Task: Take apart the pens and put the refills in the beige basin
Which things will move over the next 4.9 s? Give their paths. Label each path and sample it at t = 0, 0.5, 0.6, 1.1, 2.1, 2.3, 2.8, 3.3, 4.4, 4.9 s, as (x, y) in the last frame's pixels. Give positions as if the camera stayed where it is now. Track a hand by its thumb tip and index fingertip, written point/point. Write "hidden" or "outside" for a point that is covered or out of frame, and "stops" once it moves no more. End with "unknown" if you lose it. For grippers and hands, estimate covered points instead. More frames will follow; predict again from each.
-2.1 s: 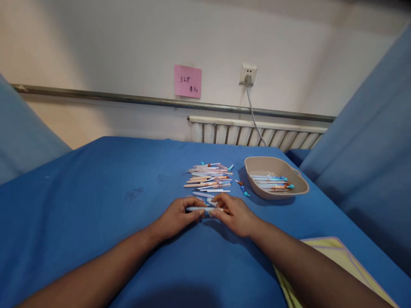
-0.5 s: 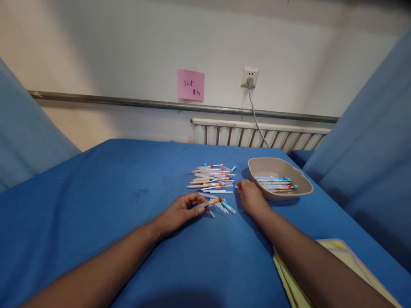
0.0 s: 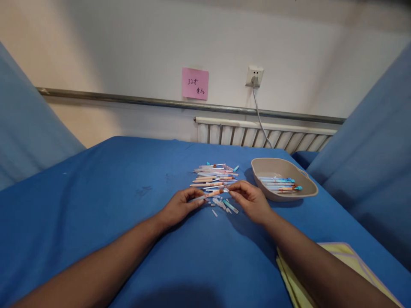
orange and grey pen: (208, 196) (209, 196) (209, 197) (208, 199) (215, 204) (216, 203) (214, 204) (215, 204) (239, 176) (292, 163)
small brown pen topper: (227, 190) (228, 192) (228, 191) (228, 193) (231, 197) (233, 194) (230, 196) (231, 197) (250, 158) (304, 157)
left hand: (206, 200)/(206, 200) (206, 201)/(207, 200) (206, 201)/(207, 200) (206, 202)/(208, 201) (214, 211)/(215, 213) (213, 209)/(214, 212) (212, 210)/(213, 212) (213, 209)/(214, 213) (242, 181)/(239, 184) (289, 168)/(284, 169)
right hand: (231, 194)/(228, 192) (231, 196)/(225, 195) (232, 194)/(226, 194) (234, 194)/(227, 194) (230, 189)/(232, 195) (236, 187)/(230, 188) (231, 190)/(232, 194) (231, 190)/(235, 197) (227, 189)/(224, 191) (223, 196)/(219, 195)

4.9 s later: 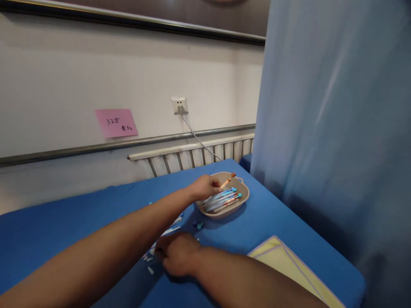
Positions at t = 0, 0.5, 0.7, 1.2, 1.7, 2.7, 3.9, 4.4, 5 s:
orange and grey pen: (223, 185) (227, 197) (228, 199) (227, 205) (227, 205) hidden hidden hidden hidden
small brown pen topper: (233, 175) (237, 193) (236, 194) (238, 199) (238, 199) hidden hidden hidden hidden
translucent grey pen front barrel: hidden hidden hidden hidden (134, 272) (136, 274) (139, 268) (138, 275) (134, 286)
white pen refill: (138, 260) (138, 260) (138, 260) (138, 260) (138, 260) (145, 260) (123, 265) (116, 282) (94, 305)
left hand: (222, 191)/(221, 192) (226, 205)/(224, 200) (226, 205)/(223, 201) (196, 197)/(196, 195) (117, 258)/(122, 256) (136, 274)/(137, 271) (139, 269)/(148, 264) (141, 280)/(150, 268) (142, 285)/(146, 281)
right hand: (157, 257)/(157, 254) (161, 263)/(148, 255) (161, 264)/(145, 263) (168, 243)/(165, 243) (181, 232)/(179, 232) (180, 247)/(178, 248) (172, 242)/(177, 248) (164, 257)/(169, 265) (154, 277)/(157, 289)

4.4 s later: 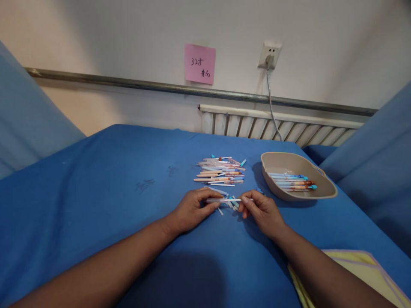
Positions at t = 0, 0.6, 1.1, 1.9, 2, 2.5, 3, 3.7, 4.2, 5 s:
translucent grey pen front barrel: (214, 200) (214, 206) (222, 216) (213, 194) (212, 194) (216, 197) (214, 201) (213, 207) (215, 209) (217, 207)
white pen refill: (232, 200) (223, 208) (236, 212) (219, 184) (219, 184) (227, 191) (227, 197) (224, 205) (225, 208) (234, 202)
teal pen rear barrel: (234, 204) hidden hidden (237, 202) (237, 201) (247, 188) (246, 192) (240, 203) (241, 204) (258, 193)
left hand: (219, 205)/(224, 200) (225, 210)/(223, 208) (229, 220)/(230, 221) (219, 196)/(218, 195) (219, 196)/(218, 195) (220, 202)/(224, 200) (220, 204)/(225, 203) (224, 211)/(231, 209) (225, 211)/(229, 211) (225, 210)/(230, 205)
right hand: (242, 198)/(240, 206) (235, 209)/(233, 218) (232, 217)/(232, 206) (244, 207)/(240, 205) (244, 205)/(241, 203) (255, 186)/(251, 189) (253, 188)/(250, 193) (239, 207)/(239, 204) (241, 208)/(239, 206) (255, 195)/(256, 195)

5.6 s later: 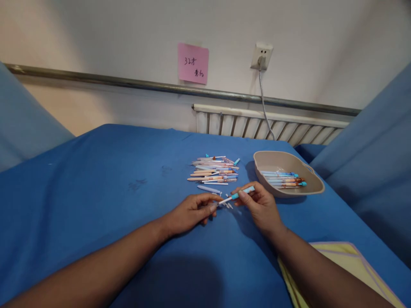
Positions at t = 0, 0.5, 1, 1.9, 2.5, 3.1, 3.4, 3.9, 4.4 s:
translucent grey pen front barrel: (213, 205) (212, 208) (210, 203) (211, 211) (207, 202) (208, 208) (211, 211) stops
white pen refill: (225, 200) (224, 202) (226, 194) (223, 207) (218, 199) (219, 205) (219, 210) hidden hidden
teal pen rear barrel: (243, 192) (241, 194) (262, 183) (240, 199) (234, 200) (235, 204) (230, 208) (229, 214) (232, 214)
left hand: (219, 208)/(224, 202) (222, 208)/(222, 211) (218, 203)/(219, 202) (220, 211)/(222, 213) (214, 203)/(218, 204) (215, 210)/(222, 210) (220, 215)/(222, 211) (221, 221)/(222, 216) (220, 220)/(223, 215)
right hand: (240, 193)/(240, 193) (237, 194)/(237, 195) (258, 183)/(257, 184) (238, 198)/(237, 200) (234, 205)/(230, 203) (234, 206)/(227, 205) (230, 213)/(224, 209) (226, 218)/(225, 220) (228, 217)/(226, 217)

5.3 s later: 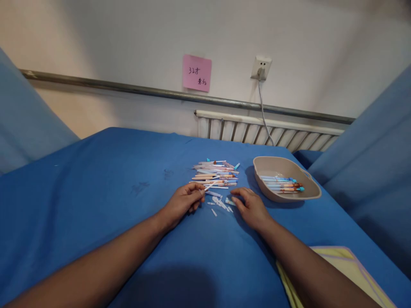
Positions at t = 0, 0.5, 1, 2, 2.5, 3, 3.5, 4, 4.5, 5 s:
translucent grey pen front barrel: (200, 193) (201, 195) (201, 197) (204, 207) stops
white pen refill: (209, 186) (211, 188) (212, 193) (213, 204) (214, 207) (214, 207) (216, 208) hidden hidden hidden
pink pen rear barrel: (222, 184) (228, 187) (231, 191) (224, 202) stops
left hand: (207, 192)/(206, 191) (209, 193)/(207, 193) (209, 198)/(210, 198) (216, 210)/(216, 209) (216, 211)/(219, 210) (216, 210)/(219, 210) (216, 211)/(219, 210) stops
right hand: (234, 198)/(230, 194) (235, 189)/(232, 189) (237, 193)/(233, 192) (226, 206)/(222, 204) (224, 209)/(223, 205) (225, 209)/(223, 206) (225, 210)/(221, 207) (225, 208)/(222, 206) (225, 210)/(222, 209) (223, 213)/(222, 206)

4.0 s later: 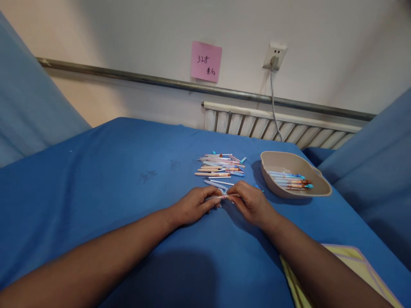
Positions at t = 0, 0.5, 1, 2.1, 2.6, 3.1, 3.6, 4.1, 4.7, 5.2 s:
translucent grey pen front barrel: (213, 198) (213, 198) (212, 198) (212, 194) (209, 196) (213, 199) (218, 196) (269, 152) hidden hidden
pink pen rear barrel: (228, 197) (230, 197) (229, 196) (230, 187) (228, 188) (232, 188) (232, 186) (291, 143) (291, 166) (292, 174)
left hand: (221, 199)/(225, 201) (222, 200)/(225, 202) (220, 199)/(223, 203) (220, 193)/(219, 196) (215, 183)/(221, 195) (219, 190)/(220, 203) (223, 198)/(220, 200) (281, 156)/(271, 158) (280, 166)/(278, 166) (218, 164)/(215, 165)
right hand: (230, 198)/(227, 197) (230, 201)/(226, 200) (228, 204)/(227, 197) (241, 180)/(236, 189) (236, 182)/(235, 186) (241, 177)/(242, 189) (237, 174)/(240, 187) (239, 171)/(234, 177) (231, 185)/(226, 183) (242, 175)/(238, 181)

